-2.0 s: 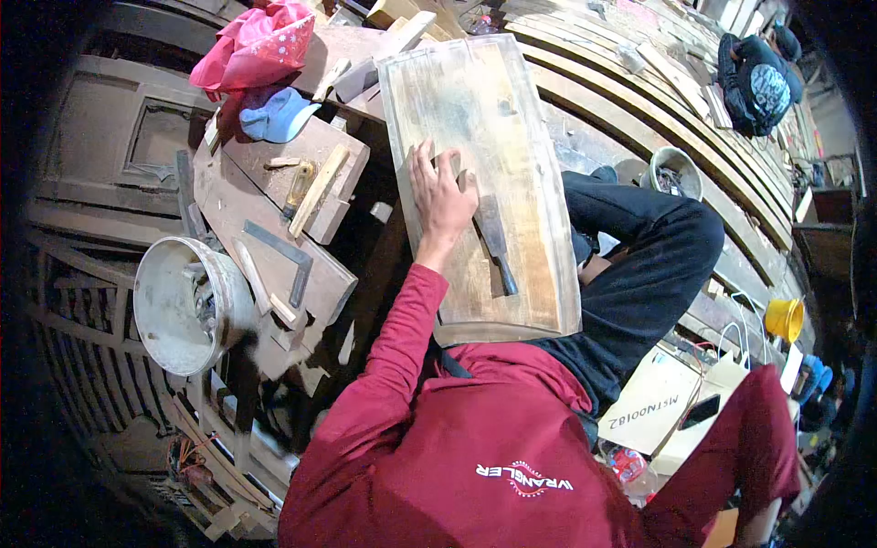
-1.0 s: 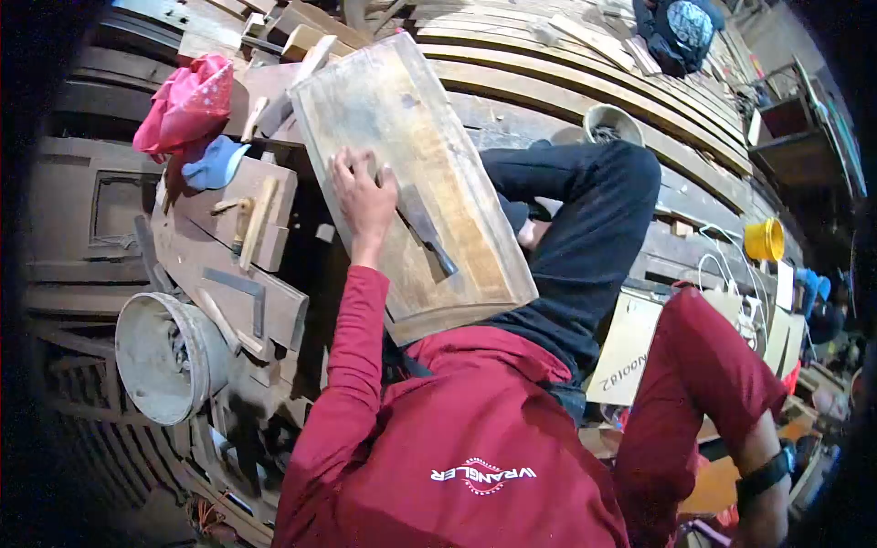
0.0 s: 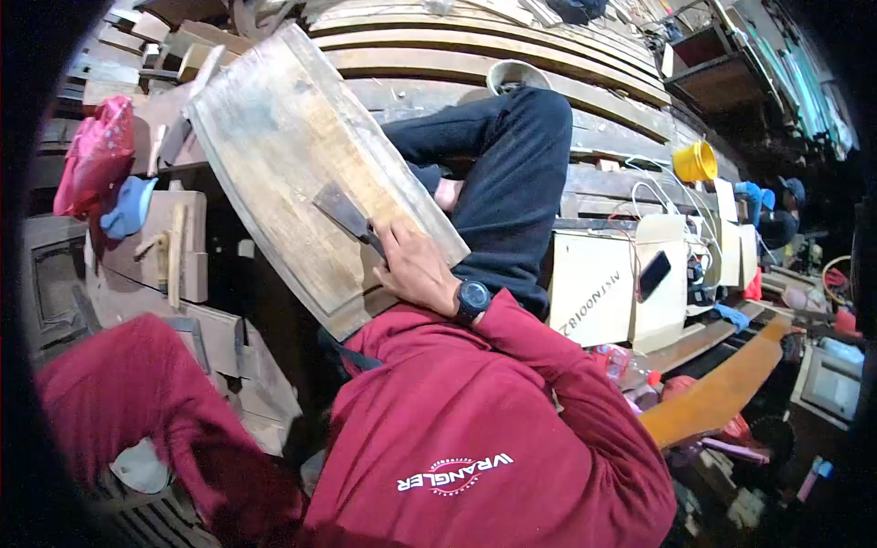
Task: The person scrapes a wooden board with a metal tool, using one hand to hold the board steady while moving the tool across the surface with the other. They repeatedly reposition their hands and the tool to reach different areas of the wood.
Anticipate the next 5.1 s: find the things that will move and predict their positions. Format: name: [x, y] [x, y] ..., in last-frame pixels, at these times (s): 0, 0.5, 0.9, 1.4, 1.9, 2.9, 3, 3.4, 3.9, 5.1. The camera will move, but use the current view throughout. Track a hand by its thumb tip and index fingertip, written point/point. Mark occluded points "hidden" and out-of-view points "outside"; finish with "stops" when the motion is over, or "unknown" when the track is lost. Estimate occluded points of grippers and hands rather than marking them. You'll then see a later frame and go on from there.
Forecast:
metal scraper with dark handle: [352, 221] [356, 218] [384, 230] [386, 229] [386, 231] [337, 193] [345, 201] [370, 220] [380, 237] [342, 186]
left hand: [77, 250]/[101, 133] [467, 196]/[482, 161] [273, 108]/[298, 103] [248, 444]/[295, 304] [340, 450]/[416, 339] [282, 193]/[245, 183] stops
right hand: [379, 268]/[377, 221] [385, 272]/[369, 224] [408, 271]/[385, 231] [409, 264]/[388, 230] [408, 261]/[387, 230] [352, 220]/[336, 191] [361, 236]/[340, 201] [372, 251]/[356, 220] [385, 268]/[367, 238] [358, 216]/[342, 185]

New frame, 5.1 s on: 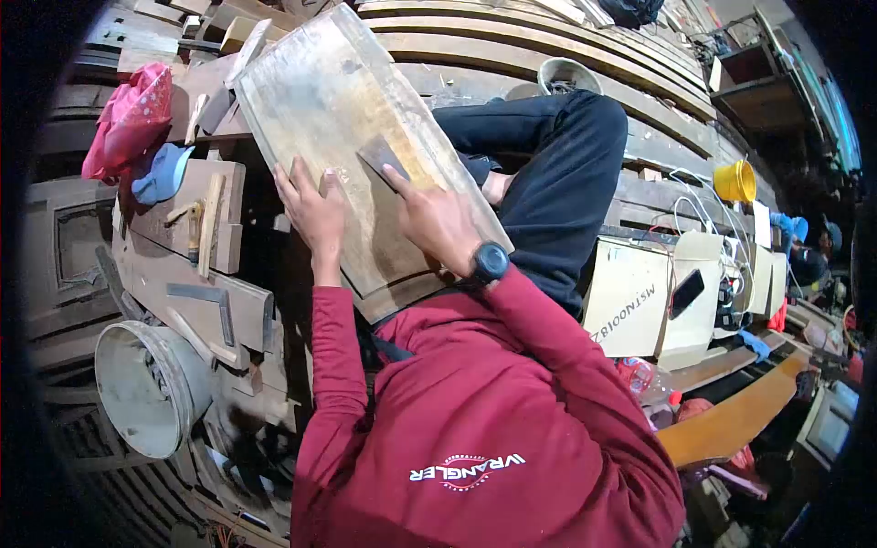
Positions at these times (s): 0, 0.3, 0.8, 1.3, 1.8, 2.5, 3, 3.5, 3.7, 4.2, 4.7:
metal scraper with dark handle: [389, 170] [449, 218] [403, 181] [384, 167] [407, 198] [406, 202] [422, 233] [394, 197] [418, 231] [395, 202] [376, 168]
left hand: [329, 172]/[296, 157] [329, 173]/[295, 157] [328, 173]/[294, 158] [313, 111]/[285, 100] stops
right hand: [406, 203]/[392, 169] [461, 250]/[447, 215] [415, 213]/[403, 177] [402, 201]/[390, 167] [423, 235]/[408, 200] [421, 231]/[408, 199] [429, 262]/[421, 227] [403, 227]/[398, 200] [427, 256]/[419, 228] [408, 234]/[397, 203] [392, 207]/[379, 170]

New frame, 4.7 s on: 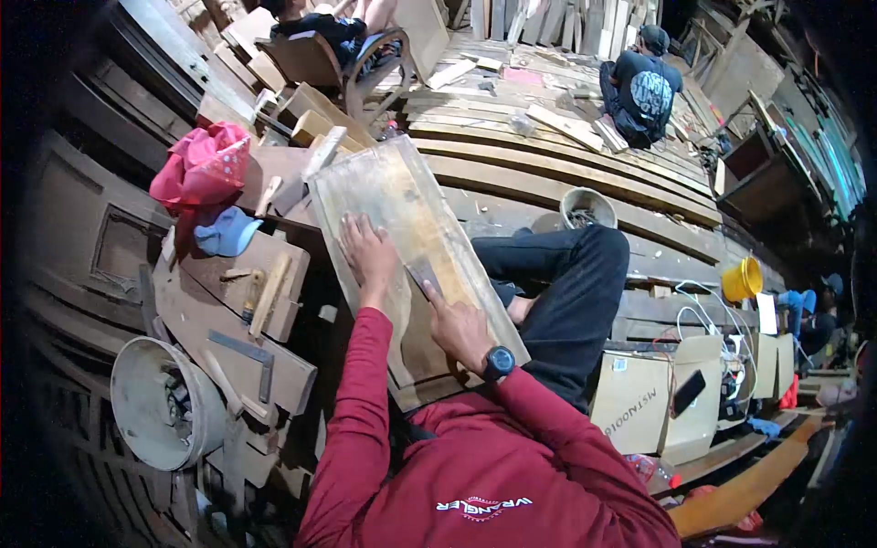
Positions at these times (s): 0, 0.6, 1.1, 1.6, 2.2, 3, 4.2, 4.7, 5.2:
metal scraper with dark handle: [428, 284] [430, 284] [451, 319] [459, 333] [454, 326] [459, 332] [450, 306] [439, 278] [450, 298]
right hand: [437, 316]/[430, 285] [436, 313]/[433, 284] [457, 346]/[451, 317] [465, 359]/[460, 330] [458, 357]/[454, 324] [465, 353]/[456, 326] [457, 333]/[451, 306] [448, 306]/[441, 280] [458, 324]/[451, 296]

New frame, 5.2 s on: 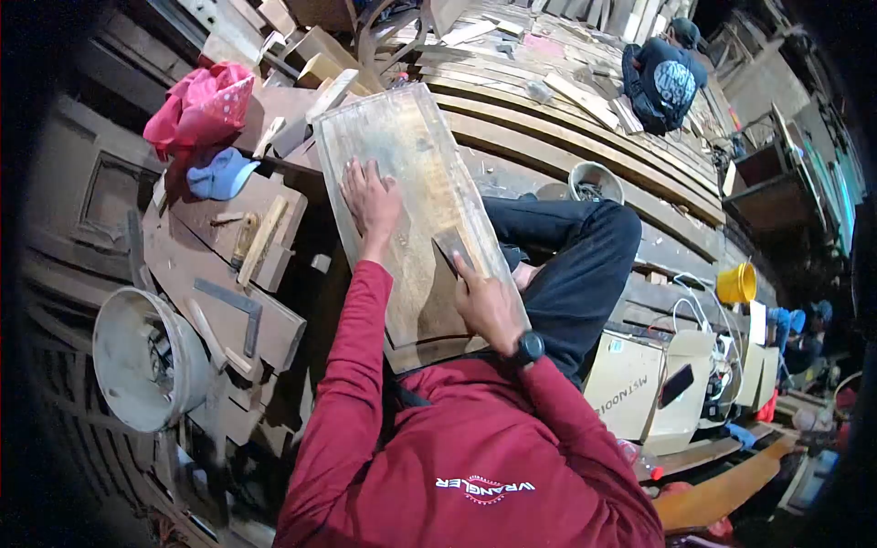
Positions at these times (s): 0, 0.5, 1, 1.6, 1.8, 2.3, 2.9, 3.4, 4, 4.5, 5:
metal scraper with dark handle: [456, 256] [477, 283] [487, 275] [492, 277] [489, 275] [475, 284] [467, 273] [450, 231] [449, 241] [462, 270] [469, 279]
left hand: [387, 177]/[371, 160] [226, 379]/[191, 343] outside unknown
right hand: [463, 285]/[458, 254] [481, 310]/[476, 281] [493, 299]/[488, 272] [495, 304]/[492, 274] [493, 300]/[488, 271] [484, 312]/[476, 280] [476, 301]/[470, 272] [459, 262]/[454, 231] [459, 271]/[453, 240] [470, 298]/[461, 267] [476, 309]/[470, 275]

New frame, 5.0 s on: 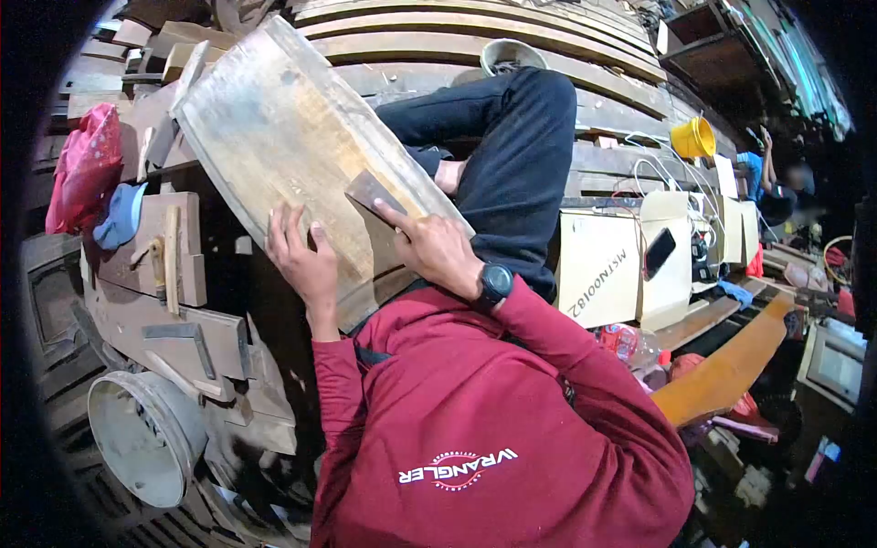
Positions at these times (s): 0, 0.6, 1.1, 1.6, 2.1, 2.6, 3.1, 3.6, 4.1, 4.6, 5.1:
metal scraper with dark handle: [380, 204] [360, 179] [343, 154] [375, 202] [371, 211] [329, 169] [382, 219] [333, 173] [383, 219] [343, 181] [333, 175]
right hand: [400, 235]/[379, 199] [379, 212]/[363, 179] [359, 191]/[346, 154] [393, 231]/[372, 198] [392, 245]/[371, 208] [351, 199]/[332, 166] [407, 248]/[381, 214] [359, 207]/[338, 170] [401, 247]/[380, 217] [364, 220]/[344, 179] [355, 208]/[334, 170]

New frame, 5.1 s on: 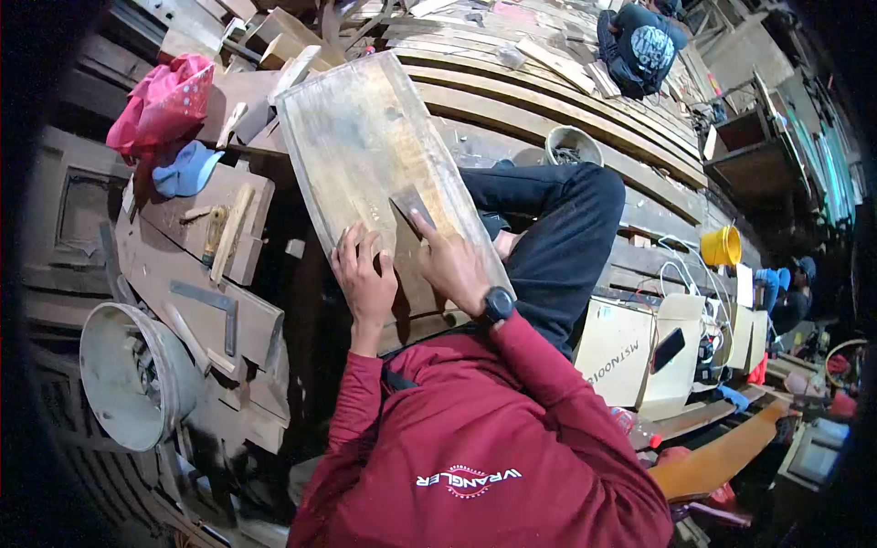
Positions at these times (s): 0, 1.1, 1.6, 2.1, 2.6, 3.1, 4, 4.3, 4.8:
metal scraper with dark handle: [417, 215] [435, 236] [424, 217] [470, 269] [439, 193] [461, 224] [458, 210] [485, 249] [445, 192]
right hand: [427, 250]/[418, 211] [446, 271]/[436, 236] [436, 251]/[427, 217] [479, 296]/[470, 261] [450, 220]/[440, 188] [474, 251]/[464, 222] [462, 227]/[461, 209] [485, 268]/[483, 246] [447, 209]/[446, 189]

